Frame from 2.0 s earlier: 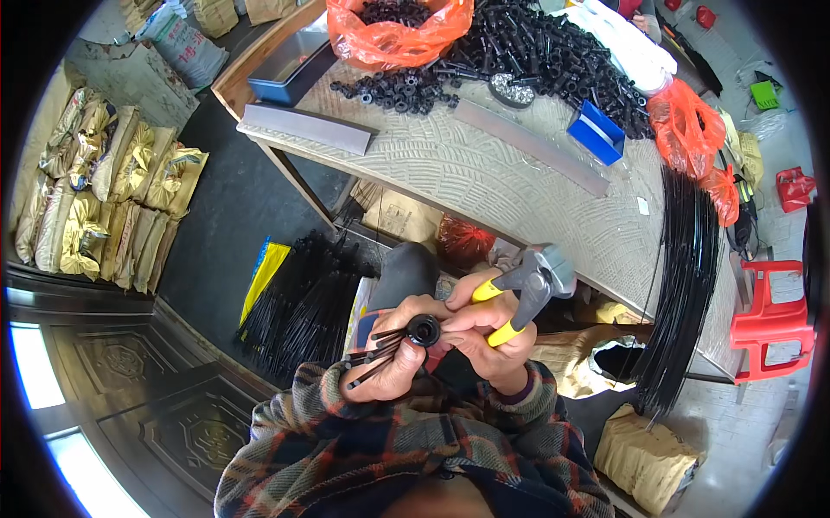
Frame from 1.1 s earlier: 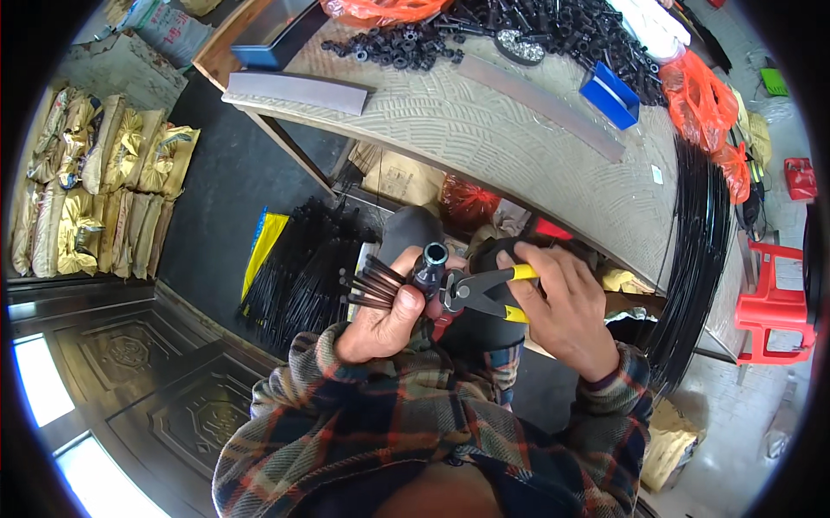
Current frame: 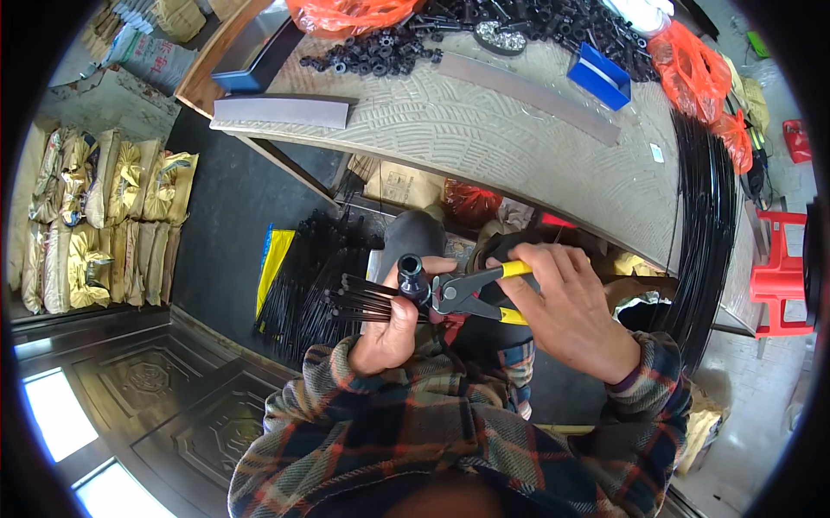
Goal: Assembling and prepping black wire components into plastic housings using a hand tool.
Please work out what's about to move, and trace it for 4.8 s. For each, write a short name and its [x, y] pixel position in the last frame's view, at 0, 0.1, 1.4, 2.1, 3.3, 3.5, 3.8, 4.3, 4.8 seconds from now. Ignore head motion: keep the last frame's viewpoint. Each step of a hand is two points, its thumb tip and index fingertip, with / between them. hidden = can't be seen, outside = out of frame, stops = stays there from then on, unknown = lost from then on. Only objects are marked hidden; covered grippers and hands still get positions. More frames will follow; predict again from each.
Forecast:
yellow-handled end-cutting pliers: [475, 291] [475, 292] [507, 314] [466, 319] [564, 153] stops
black umbrella rib assembly with tubular runner: [386, 297] [385, 295] [390, 306] [361, 299] [385, 297] [400, 265] [569, 300] [498, 311] [545, 320]
left hand: [414, 306]/[447, 262] [394, 305]/[440, 263] [400, 314]/[445, 298] [351, 309]/[420, 289] [349, 317]/[370, 266] [207, 250]/[254, 217] [424, 226]/[463, 238] [502, 333]/[510, 302] [527, 329]/[532, 315]
right hand: [533, 301]/[512, 273] [528, 299]/[511, 271] [547, 339]/[536, 318] [476, 344]/[477, 322] [484, 263]/[492, 249] [442, 343]/[438, 317] [648, 342]/[626, 317] [468, 337]/[456, 281] [565, 318]/[533, 273]

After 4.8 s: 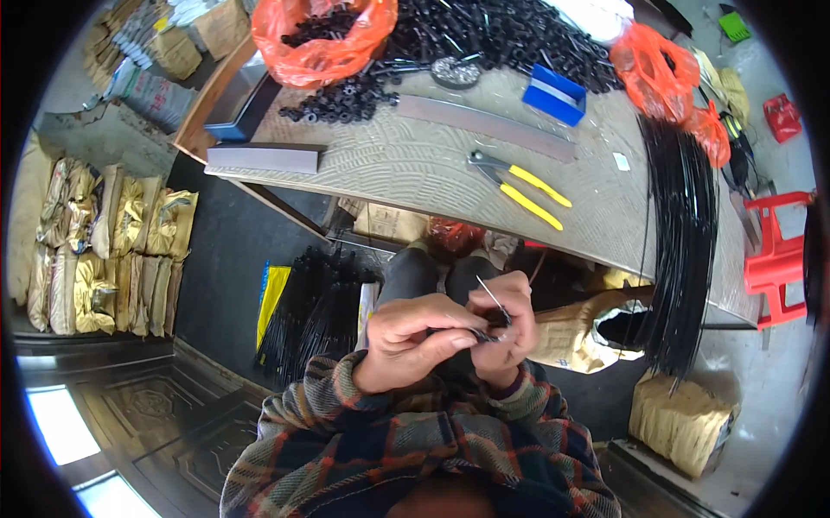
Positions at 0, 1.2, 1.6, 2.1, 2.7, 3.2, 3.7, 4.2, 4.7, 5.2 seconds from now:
black umbrella rib assembly with tubular runner: [485, 332] [378, 278] [449, 248] [473, 256] [458, 250] [457, 257] [446, 260] [440, 256] [440, 291] [405, 303]
black plastic ring hub: hidden [377, 125] [452, 210] [488, 230] [470, 235] [465, 234] [447, 252] [443, 249] [443, 272] [409, 292]
left hand: [467, 340]/[472, 328] [396, 286]/[398, 262] [471, 269]/[467, 235] [493, 272]/[486, 241] [468, 271]/[470, 234] [452, 275]/[447, 225] [449, 273]/[437, 230] [448, 272]/[441, 231] [435, 286]/[437, 258] [398, 299]/[411, 276]
right hand: [502, 328]/[475, 290] [386, 127]/[384, 110] [464, 222]/[459, 199] [499, 246]/[500, 227] [477, 244]/[476, 228] [470, 237]/[467, 217] [468, 256]/[455, 228] [468, 256]/[455, 229] [452, 296]/[456, 270] [406, 322]/[431, 296]

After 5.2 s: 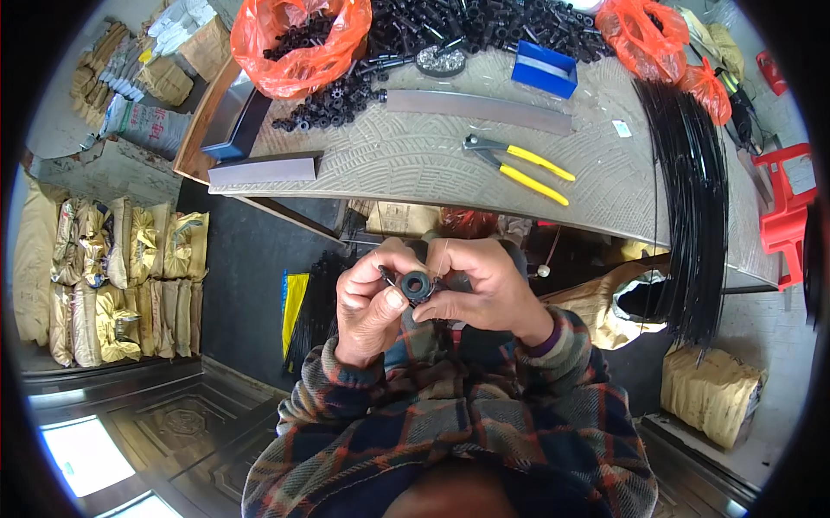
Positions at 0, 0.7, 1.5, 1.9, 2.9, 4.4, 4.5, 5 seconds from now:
yellow-handled end-cutting pliers: [510, 163] [510, 163] [510, 163] [510, 163] [510, 163] [469, 290] [471, 295] [494, 322]
black umbrella rib assembly with tubular runner: [412, 297] [417, 295] [393, 312] [410, 327] [419, 318] [403, 304] [411, 312] [437, 334]
black plastic ring hub: [415, 285] [416, 286] [376, 315] [400, 326] [408, 305] [399, 295] [407, 303] [431, 332]
left hand: [403, 293]/[416, 269] [404, 298]/[410, 278] [395, 325]/[389, 285] [434, 342]/[422, 307] [391, 320]/[438, 299] [392, 314]/[428, 269] [403, 331]/[434, 266] [461, 368]/[465, 309]
right hand: [416, 315]/[438, 287] [416, 309]/[428, 262] [416, 312]/[414, 296] [425, 315]/[415, 304] [473, 229]/[484, 208] [516, 272]/[504, 248] [524, 299]/[512, 280] [534, 342]/[522, 319]

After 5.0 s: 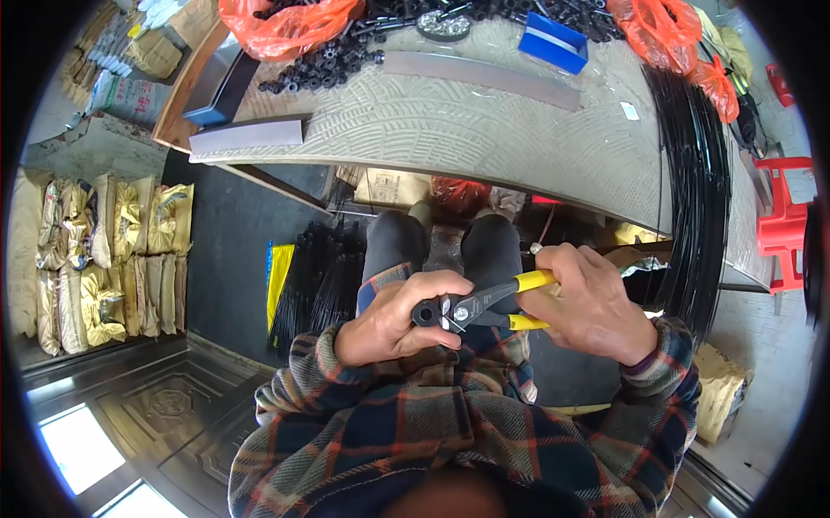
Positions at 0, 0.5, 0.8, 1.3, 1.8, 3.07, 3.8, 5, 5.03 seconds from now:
yellow-handled end-cutting pliers: [495, 304] [524, 329] [502, 321] [503, 314] [500, 222] [448, 70] [464, 225] [413, 283] [412, 283]
black umbrella rib assembly with tubular runner: [432, 316] [452, 328] [449, 320] [451, 315] [404, 262] [350, 222] [397, 278] hidden hidden
black plastic ring hub: [425, 313] [447, 323] [442, 319] [443, 314] [400, 253] [346, 212] [394, 272] hidden hidden
left hand: [457, 353]/[464, 289] [467, 367]/[490, 285] [463, 372]/[487, 296] [465, 368]/[479, 292] [392, 269]/[433, 226] [312, 216]/[383, 211] [370, 278]/[425, 258] [414, 282]/[435, 265] [415, 281]/[437, 263]
right hand: [534, 326]/[524, 301] [555, 345]/[537, 324] [540, 343]/[531, 291] [525, 336]/[516, 304] [484, 261]/[477, 257] [422, 131]/[424, 137] [426, 272]/[422, 258] [433, 275]/[439, 261] [432, 275]/[439, 262]

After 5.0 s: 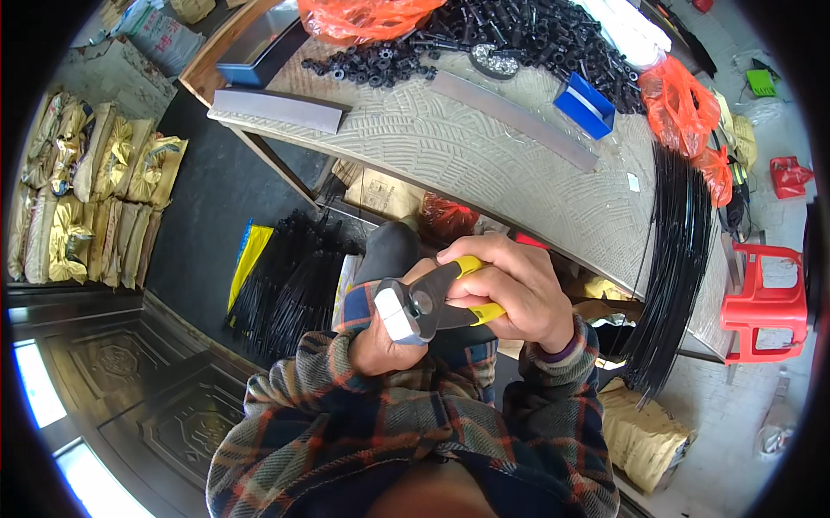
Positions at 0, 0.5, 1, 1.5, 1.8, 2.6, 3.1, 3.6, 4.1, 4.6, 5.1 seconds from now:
yellow-handled end-cutting pliers: [438, 299] [487, 277] [507, 278] [493, 284] [489, 257] [487, 285] [489, 297] [510, 320] [549, 231] [571, 198] [580, 201]
black umbrella rib assembly with tubular runner: hidden [431, 303] [428, 311] [423, 309] [412, 289] [413, 296] [429, 298] [436, 303] [298, 260] [249, 236] hidden
black plastic ring hub: hidden [430, 297] [427, 305] [423, 301] [410, 282] [411, 289] [427, 292] [435, 297] [277, 236] [250, 227] hidden
left hand: [434, 297]/[456, 285] [420, 304]/[451, 287] [417, 311]/[450, 296] [412, 307]/[443, 288] [387, 294]/[432, 270] [403, 300]/[436, 280] [430, 306]/[454, 264] [425, 304]/[463, 296] [242, 270]/[289, 193] [254, 238]/[248, 213] [478, 362]/[505, 351]
right hand: [453, 296]/[464, 285] [439, 303]/[455, 287] [443, 304]/[454, 292] [436, 303]/[450, 292] [428, 299]/[441, 274] [536, 289]/[523, 249] [527, 314]/[526, 297] [533, 354]/[529, 333] [556, 255]/[559, 228] [583, 228]/[585, 202] [580, 252]/[579, 227]

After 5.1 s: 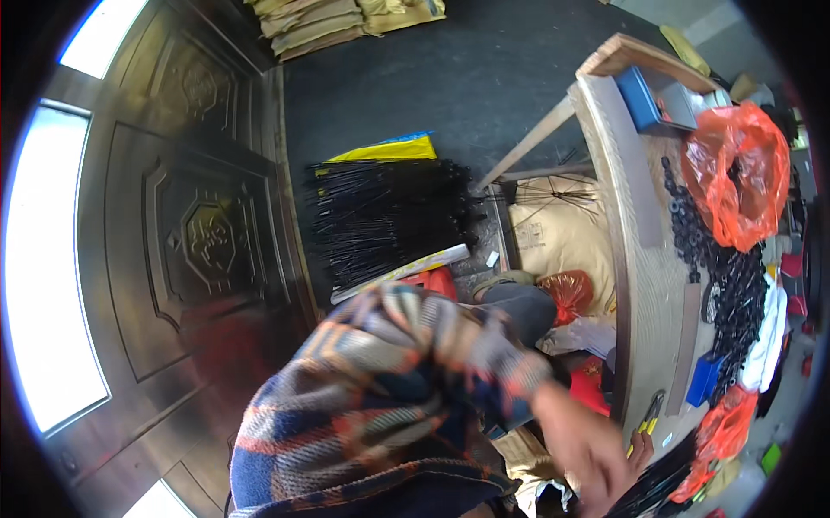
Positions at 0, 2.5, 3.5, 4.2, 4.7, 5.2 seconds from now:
bunch of loose long black ribs: hidden hidden [638, 482] [646, 480] [677, 462] [735, 486]
right hand: [623, 448]/[637, 436] [568, 468]/[575, 466] [636, 478]/[637, 483] [652, 466]/[649, 471] [685, 454]/[681, 458] [740, 474]/[736, 479]

